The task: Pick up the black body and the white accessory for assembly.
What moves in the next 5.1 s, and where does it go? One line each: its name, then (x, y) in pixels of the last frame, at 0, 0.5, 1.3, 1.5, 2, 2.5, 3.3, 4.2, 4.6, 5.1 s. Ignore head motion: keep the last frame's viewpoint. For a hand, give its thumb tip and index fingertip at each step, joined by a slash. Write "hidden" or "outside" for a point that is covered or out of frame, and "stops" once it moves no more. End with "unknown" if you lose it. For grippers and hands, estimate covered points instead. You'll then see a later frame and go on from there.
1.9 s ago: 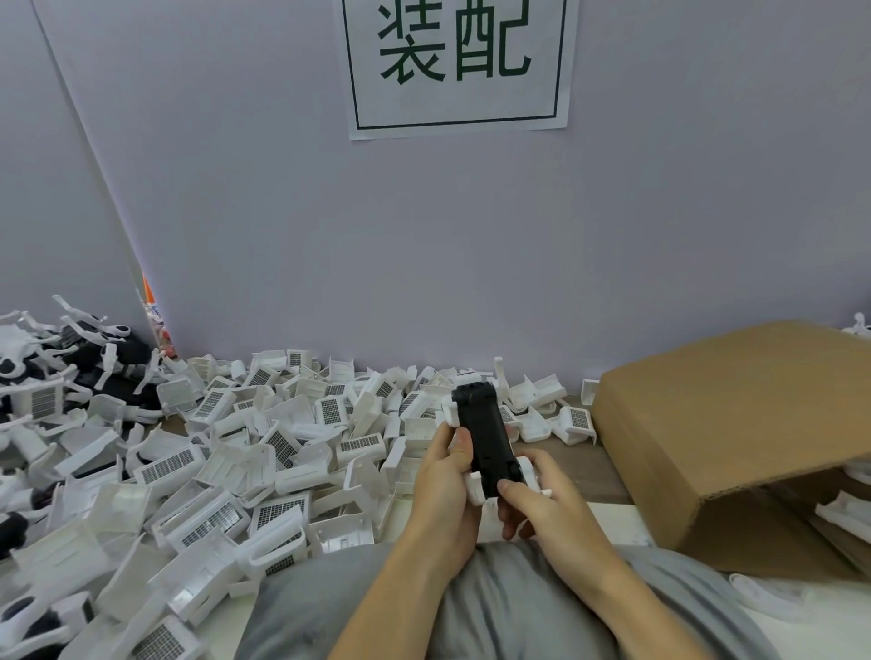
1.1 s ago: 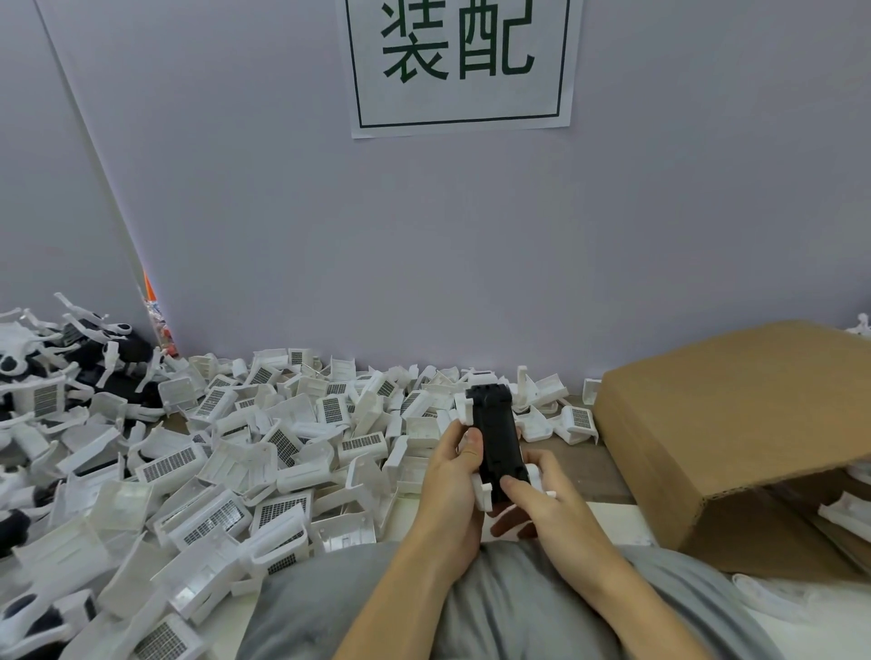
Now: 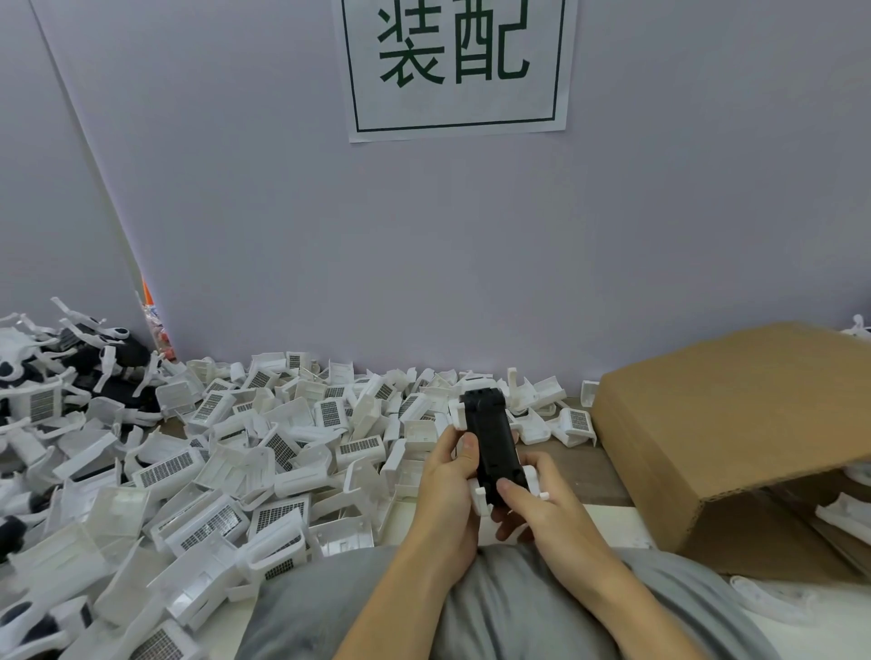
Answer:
black toy body with white legs: (493, 442) (491, 443) (459, 447) (475, 445) (452, 425) (436, 431) (471, 442) (500, 459) (498, 455) (494, 456)
white cover with grid panel: hidden hidden (512, 501) (512, 501) (512, 501) (516, 495) (556, 462) (508, 437) (499, 440) (499, 448)
left hand: (473, 432)/(494, 434) (472, 431)/(495, 435) (474, 421)/(463, 434) (470, 422)/(481, 438) (435, 408)/(476, 409) (416, 409)/(446, 408) (463, 417)/(479, 421) (499, 457)/(514, 449) (489, 420)/(519, 428) (482, 425)/(503, 429)
right hand: (495, 481)/(496, 469) (500, 492)/(496, 469) (461, 493)/(476, 444) (481, 471)/(488, 456) (545, 448)/(527, 438) (502, 502)/(515, 498) (577, 464)/(570, 442) (507, 454)/(507, 421) (487, 477)/(490, 428) (491, 470)/(488, 435)

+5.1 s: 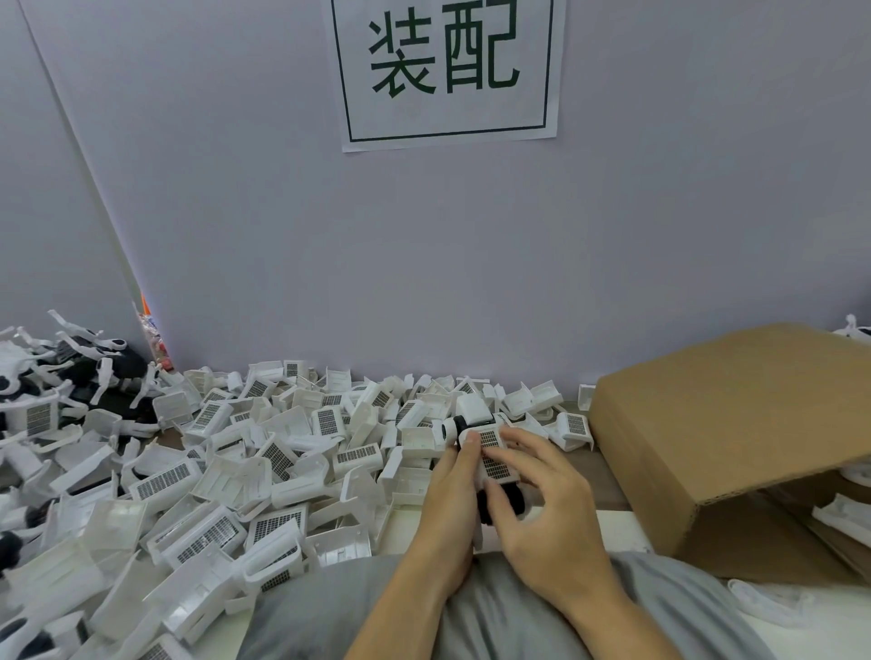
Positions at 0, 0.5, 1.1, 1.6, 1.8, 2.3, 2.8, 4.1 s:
black toy body with white legs: (490, 463) (518, 479) (517, 486) (515, 482) (506, 475) (505, 468) (503, 463) (536, 457)
white cover with grid panel: (494, 455) (520, 476) (517, 479) (515, 476) (504, 466) (504, 457) (500, 452) (547, 439)
left hand: (478, 432)/(499, 435) (513, 443)/(535, 450) (506, 434)/(536, 478) (508, 443)/(537, 469) (497, 441)/(526, 464) (509, 449)/(530, 453) (504, 457)/(521, 451) (498, 438)/(508, 426)
right hand: (487, 476)/(484, 441) (531, 443)/(495, 455) (520, 450)/(496, 482) (522, 446)/(494, 479) (513, 449)/(487, 472) (523, 444)/(493, 460) (509, 457)/(496, 460) (580, 432)/(550, 444)

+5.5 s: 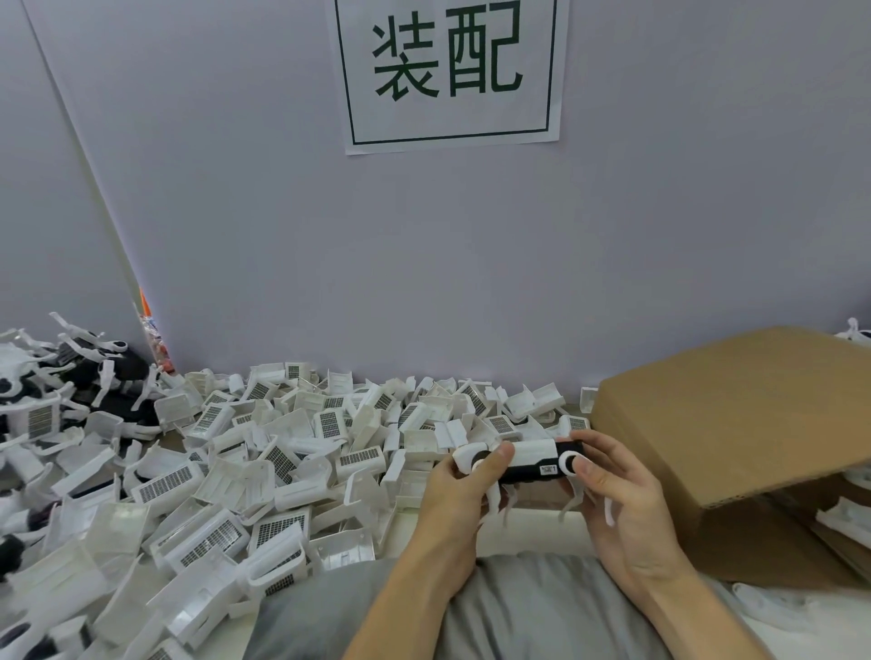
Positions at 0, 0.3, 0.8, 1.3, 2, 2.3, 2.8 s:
black toy body with white legs: (527, 461) (532, 454) (503, 447) (487, 424) (529, 446) (499, 471) (548, 463)
white cover with grid panel: (532, 450) (537, 439) (496, 431) hidden hidden hidden (556, 443)
left hand: (522, 451)/(514, 456) (519, 449)/(510, 452) (472, 439)/(482, 449) (450, 430)/(489, 454) (490, 430)/(488, 425) (450, 431)/(457, 442) (468, 446)/(488, 471)
right hand: (573, 465)/(566, 437) (580, 444)/(568, 435) (528, 450)/(540, 434) (496, 459)/(501, 382) (567, 460)/(560, 445) (515, 499)/(524, 506) (580, 451)/(572, 468)

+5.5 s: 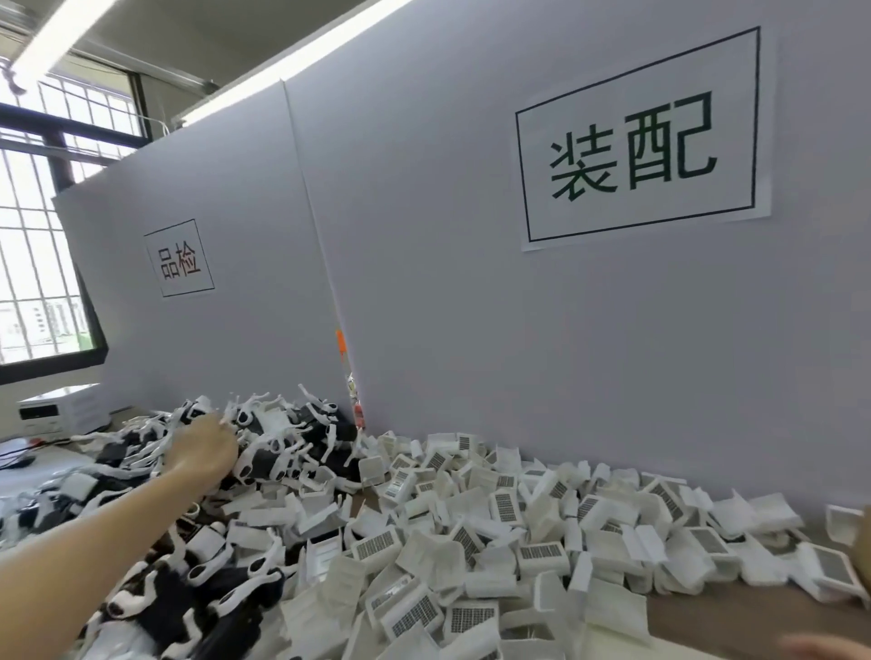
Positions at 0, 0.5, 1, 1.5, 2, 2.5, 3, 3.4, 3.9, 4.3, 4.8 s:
black toy body with white legs: hidden hidden (772, 587) (833, 601) (783, 606) (737, 588) (740, 592) (717, 579) (807, 644) (733, 584) (678, 584)

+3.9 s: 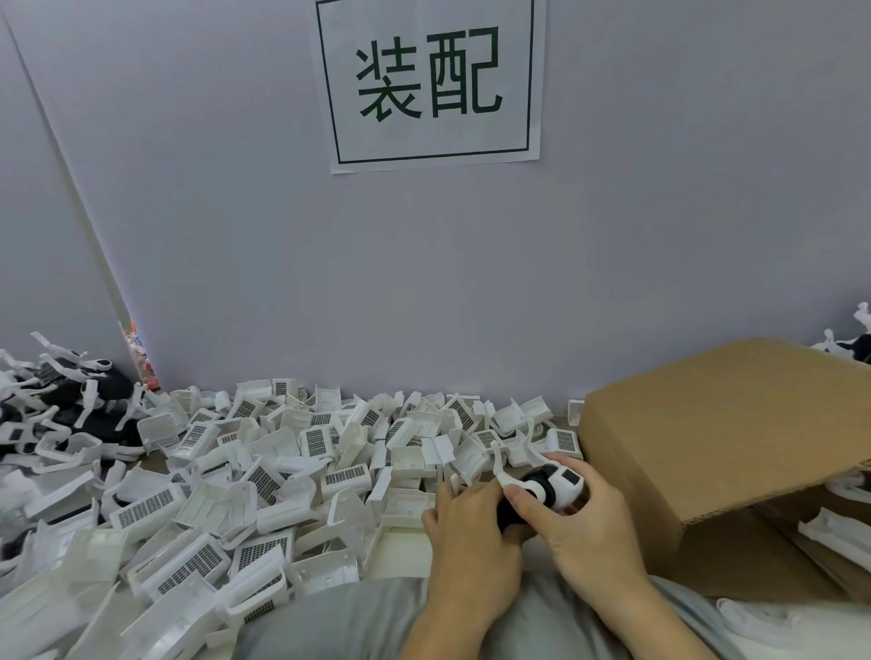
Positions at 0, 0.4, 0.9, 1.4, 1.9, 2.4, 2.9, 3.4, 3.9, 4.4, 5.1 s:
black toy body with white legs: (533, 494) (490, 462) (452, 473) (466, 471) (494, 475) (491, 475) (497, 476) stops
left hand: (519, 515)/(522, 499) (496, 472)/(495, 461) (428, 463)/(468, 462) (448, 450)/(477, 464) (466, 460)/(488, 444) (464, 464)/(488, 453) (468, 463)/(486, 446) (469, 465)/(488, 451) stops
right hand: (503, 496)/(532, 459) (510, 485)/(536, 442) (530, 483)/(498, 499) (508, 494)/(516, 471) (504, 505)/(500, 523) (509, 521)/(501, 525) (505, 505)/(493, 513) (504, 520)/(501, 523) (513, 522)/(510, 529) (503, 518)/(497, 516) (509, 520)/(486, 488)

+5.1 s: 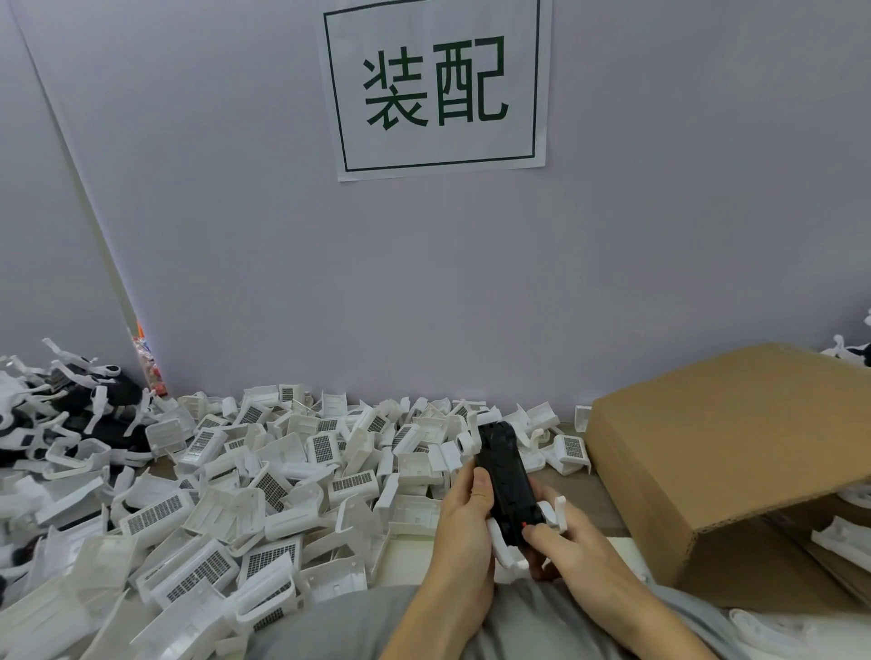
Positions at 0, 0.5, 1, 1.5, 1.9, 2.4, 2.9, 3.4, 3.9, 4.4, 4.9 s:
black toy body with white legs: (509, 482) (480, 489) (475, 490) (479, 477) (489, 482) (468, 484) (441, 478) stops
white cover with grid panel: (572, 452) (572, 452) (572, 452) (572, 452) (572, 452) (572, 452) (572, 452) (546, 446) (556, 460) (550, 434) (564, 450)
left hand: (481, 470)/(503, 459) (499, 464)/(512, 474) (480, 463)/(489, 477) (487, 473)/(452, 458) (488, 472)/(461, 468) (461, 463)/(441, 444) (453, 458)/(415, 433) stops
right hand: (518, 528)/(494, 495) (532, 495)/(518, 477) (487, 534)/(488, 511) (517, 496)/(514, 473) (488, 528)/(506, 478) (532, 498)/(505, 511) (507, 459)/(507, 431) (535, 468)/(529, 438) (559, 468)/(558, 467) (546, 428)/(548, 453) (575, 437)/(558, 439)

